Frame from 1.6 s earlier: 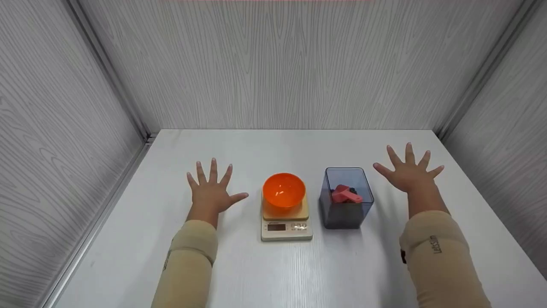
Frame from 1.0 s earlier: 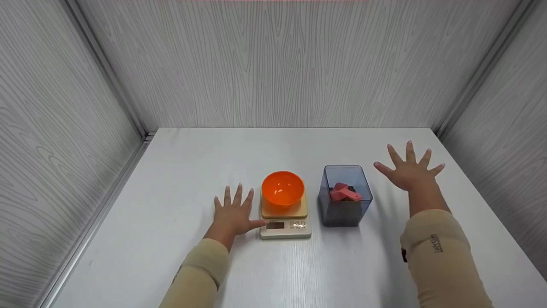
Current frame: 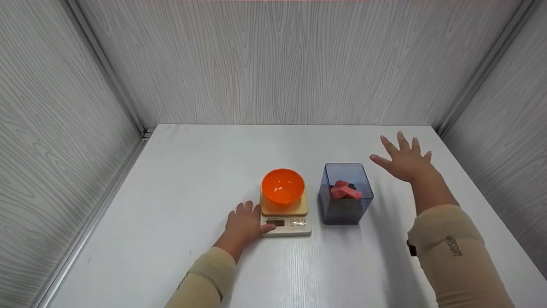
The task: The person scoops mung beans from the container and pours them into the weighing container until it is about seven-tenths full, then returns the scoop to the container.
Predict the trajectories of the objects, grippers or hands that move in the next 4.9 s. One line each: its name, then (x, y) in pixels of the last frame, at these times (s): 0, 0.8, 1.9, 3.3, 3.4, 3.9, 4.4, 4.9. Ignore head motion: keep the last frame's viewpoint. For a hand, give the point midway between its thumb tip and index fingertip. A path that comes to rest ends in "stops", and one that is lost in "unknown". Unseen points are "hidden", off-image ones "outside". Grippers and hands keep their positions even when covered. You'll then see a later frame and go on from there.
red plastic scoop: (344, 191) (343, 191) (358, 190) (348, 195) (347, 195) (343, 195) (342, 194) (346, 191)
left hand: (264, 212) (265, 226) stops
right hand: (372, 143) (344, 185) (361, 178) (348, 188) stops

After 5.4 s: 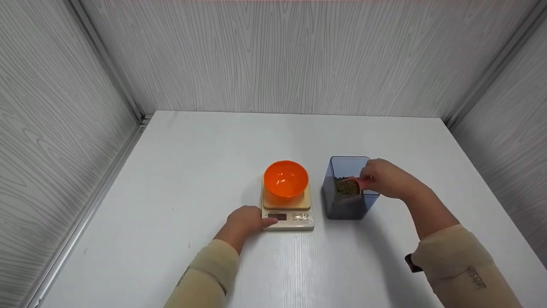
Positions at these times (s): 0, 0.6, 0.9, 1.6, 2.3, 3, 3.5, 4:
red plastic scoop: (353, 185) (358, 185) (361, 184) (365, 183) (364, 178) (328, 166) (317, 169) (315, 170)
right hand: (358, 182) (367, 182) (371, 182) (374, 182) (374, 176) (341, 166) (326, 166) (325, 168)

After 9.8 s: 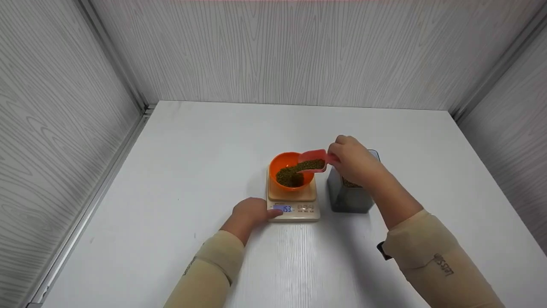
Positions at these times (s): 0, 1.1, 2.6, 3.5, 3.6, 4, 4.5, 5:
red plastic scoop: (316, 160) (315, 160) (365, 153) (361, 184) (359, 184) (354, 185) (356, 180) (361, 175)
right hand: (327, 156) (324, 155) (378, 149) (370, 175) (367, 176) (358, 178) (359, 174) (369, 169)

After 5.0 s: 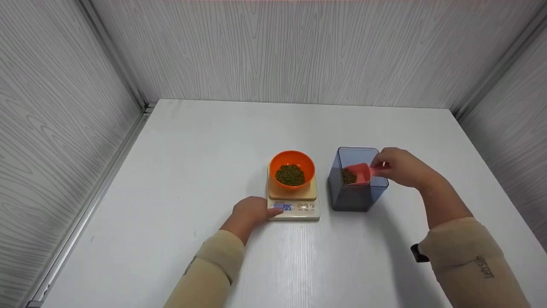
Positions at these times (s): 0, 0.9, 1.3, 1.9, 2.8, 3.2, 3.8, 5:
red plastic scoop: (362, 174) (371, 172) (375, 168) (366, 160) (332, 160) (330, 160) (328, 158) (315, 158)
right hand: (369, 168) (381, 168) (385, 166) (376, 158) (343, 156) (340, 156) (338, 153) (324, 153)

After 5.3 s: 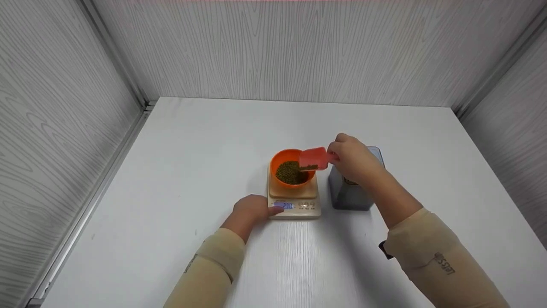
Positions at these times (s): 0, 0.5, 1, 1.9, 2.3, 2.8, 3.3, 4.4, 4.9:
red plastic scoop: (317, 158) (325, 155) (365, 152) (360, 176) (357, 173) (354, 169) (354, 177) (359, 173) (364, 173)
right hand: (327, 154) (335, 150) (377, 146) (368, 161) (363, 163) (363, 166) (359, 171) (365, 168) (373, 168)

